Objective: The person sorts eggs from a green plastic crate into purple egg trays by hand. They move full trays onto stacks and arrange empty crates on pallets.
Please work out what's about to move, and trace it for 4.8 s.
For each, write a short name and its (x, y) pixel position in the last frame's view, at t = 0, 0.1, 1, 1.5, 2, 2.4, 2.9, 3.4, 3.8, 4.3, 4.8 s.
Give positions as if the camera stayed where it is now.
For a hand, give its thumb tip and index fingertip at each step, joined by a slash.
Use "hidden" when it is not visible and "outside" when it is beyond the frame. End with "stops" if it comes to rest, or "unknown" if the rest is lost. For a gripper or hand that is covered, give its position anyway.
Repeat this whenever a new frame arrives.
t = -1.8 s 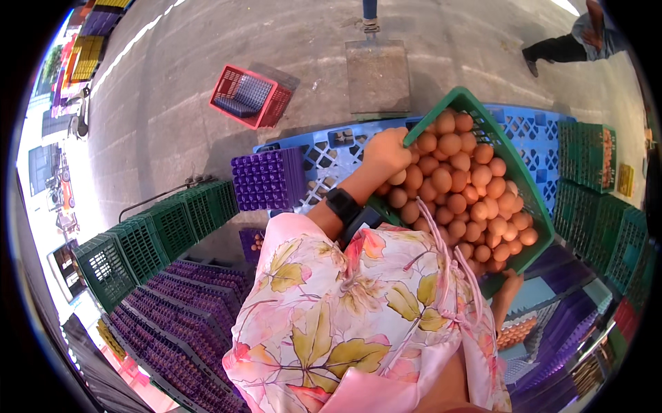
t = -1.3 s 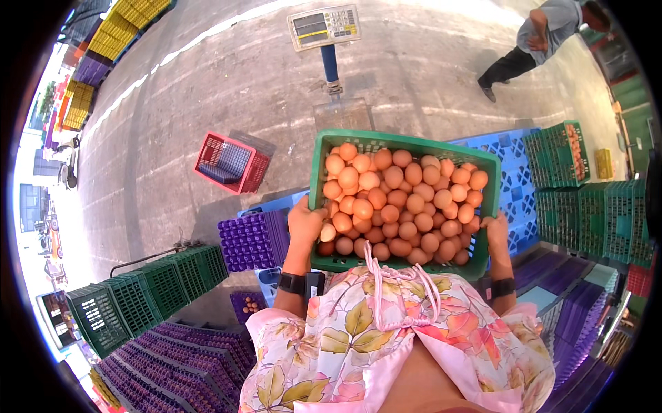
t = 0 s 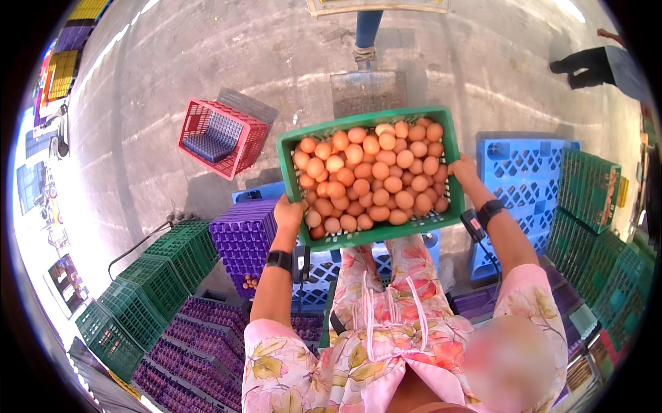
green crate full of eggs: (370, 178) (369, 167) (371, 139) (378, 140) stops
left hand: (305, 201)/(300, 194) (305, 187)/(299, 181) (325, 169)/(319, 162) (344, 269)/(346, 261) (330, 247)/(332, 237) (323, 238)/(322, 232) (348, 178)/(350, 173) (409, 204)/(407, 203) (398, 214)/(393, 211) (405, 267)/(404, 260) (404, 275)/(402, 267)
right hand: (451, 169)/(447, 162) (448, 159)/(445, 152) (422, 164)/(423, 154) (425, 249)/(425, 247) (419, 235)/(418, 227) (437, 278)/(436, 274) (407, 332)/(409, 329) (380, 395)/(383, 394) outside outside outside

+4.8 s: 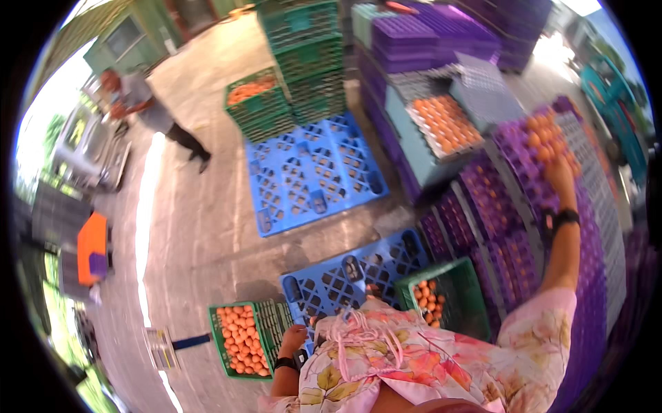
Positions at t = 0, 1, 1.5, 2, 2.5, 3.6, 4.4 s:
brown eggs: (555, 161) (335, 273) (258, 310) (253, 309) (267, 353) hidden hidden
left hand: (306, 327)/(306, 326) (274, 359)/(275, 356) (327, 390)/(331, 389) (321, 367)/(326, 365) (321, 365)/(326, 363) (285, 380)/(286, 380) (314, 365)/(317, 363)
right hand: (538, 146)/(543, 142) (319, 266)/(321, 256) (259, 312)/(257, 311) (259, 312)/(257, 309) (276, 351)/(274, 354) (254, 288)/(251, 286) (263, 350)/(261, 353)

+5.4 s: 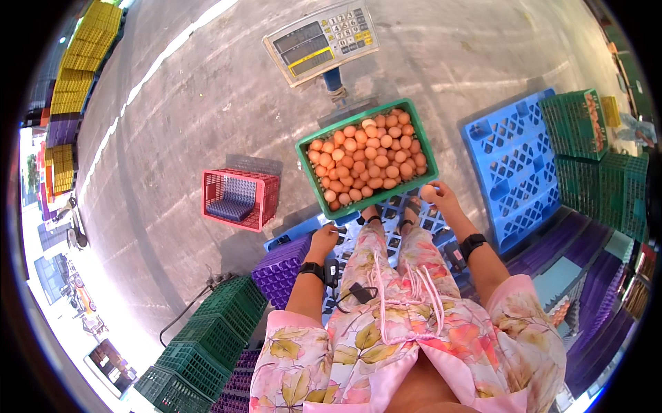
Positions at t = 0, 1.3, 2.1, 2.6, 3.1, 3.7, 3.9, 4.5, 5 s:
pale brown egg: (427, 192) (453, 246) (386, 119) (380, 121) (380, 121) hidden hidden hidden hidden
brown egg: hidden hidden hidden (371, 170) (373, 172) (488, 284) (461, 328) (405, 312) hidden
left hand: (337, 233)/(336, 230) (368, 225)/(366, 221) (371, 257)/(371, 255) (374, 246)/(374, 242) (370, 247)/(370, 244) (337, 224)/(336, 221) (345, 224)/(345, 222) (414, 265)/(410, 260) (407, 253)/(403, 247)
right hand: (425, 194)/(425, 186) (452, 244)/(450, 239) (386, 128)/(381, 119) (373, 175)/(372, 168) (374, 183)/(371, 174) (495, 281)/(492, 277) (467, 326)/(465, 322) (402, 312)/(401, 311) (419, 335)/(419, 332)

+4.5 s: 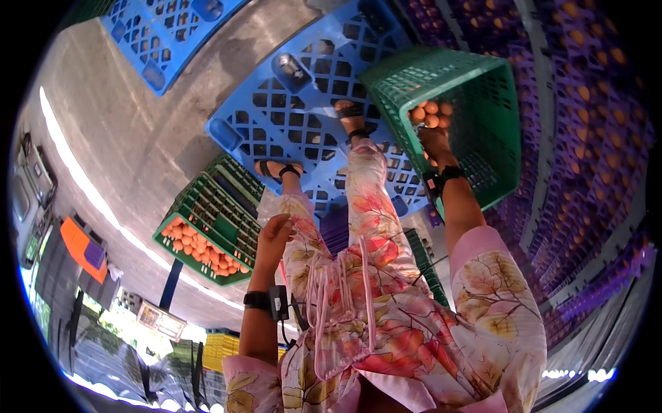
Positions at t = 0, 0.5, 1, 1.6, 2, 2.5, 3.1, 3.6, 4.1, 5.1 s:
green crate full of eggs: (207, 240) (207, 240) (207, 240) (207, 240) (207, 238) (193, 257) (158, 322) (103, 328) hidden hidden
left hand: (288, 223)/(289, 214) (273, 231)/(274, 223) (256, 266)/(258, 261) (275, 254)/(278, 249) (254, 258)/(257, 257) (241, 278)/(240, 274) (166, 305)/(167, 300) (116, 307)/(116, 301) (43, 249)/(45, 244) unknown
right hand: (424, 142)/(423, 140) (474, 121)/(469, 117) (273, 89)/(270, 86) (174, 175)/(172, 171) (175, 197)/(170, 190) (166, 214)/(165, 207) (165, 325)/(160, 312) (86, 334)/(84, 321) unknown

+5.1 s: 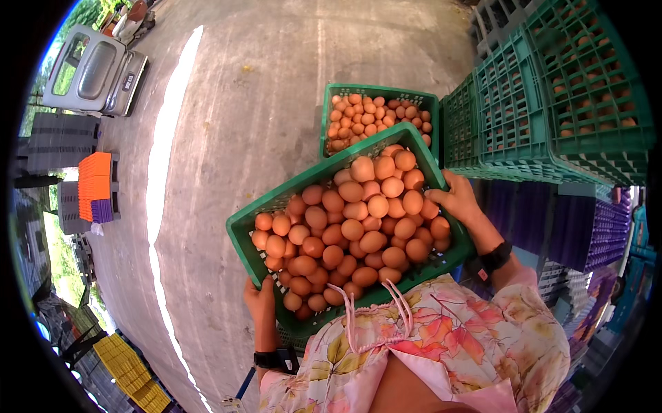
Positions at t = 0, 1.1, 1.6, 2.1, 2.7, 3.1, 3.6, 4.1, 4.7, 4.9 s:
green crate full of eggs: (350, 232) (386, 116) (385, 117) (386, 115) (393, 114) (391, 114) (396, 114) (394, 121) (397, 122) (385, 126)
left hand: (267, 275)/(266, 271) (311, 97)/(309, 116) (318, 92)/(313, 106) (327, 139)/(320, 133) (325, 142)/(327, 132) (327, 142)/(322, 126) (330, 140)/(316, 140) (346, 149)/(325, 157) (349, 153)/(335, 152) (349, 153)/(342, 154)
right hand: (429, 192)/(437, 184) (455, 120)/(461, 126) (451, 134)/(472, 121) (462, 159)/(456, 161) (462, 160)/(461, 162) (464, 161)/(464, 165) (462, 171)/(463, 180) (372, 63)/(371, 58) (379, 66)/(375, 62) (376, 67)/(371, 50)

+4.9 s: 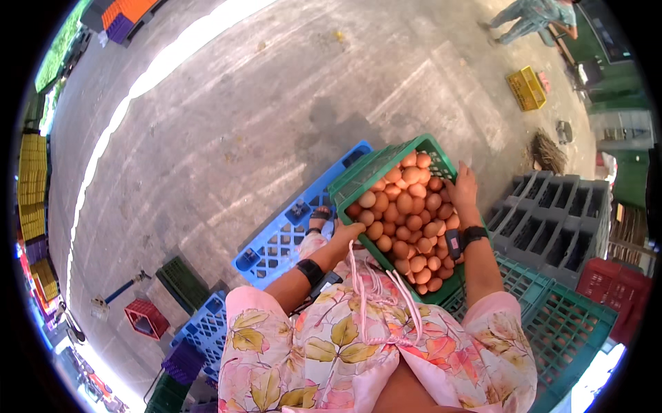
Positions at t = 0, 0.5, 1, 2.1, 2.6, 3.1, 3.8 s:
green crate full of eggs: (405, 220) (421, 218) (439, 235) (439, 235) hidden hidden hidden
left hand: (364, 226)/(356, 213) (353, 203)/(344, 168) (368, 206)/(382, 183) (365, 334)/(366, 339) (354, 336)/(355, 333) (353, 364)/(353, 361) (272, 398)/(274, 394)
right hand: (447, 179)/(459, 163) (389, 279)/(408, 271) (387, 285)/(414, 273) (243, 277)/(240, 273) (238, 322)/(236, 319) (245, 326)/(245, 322) (194, 354)/(192, 349)

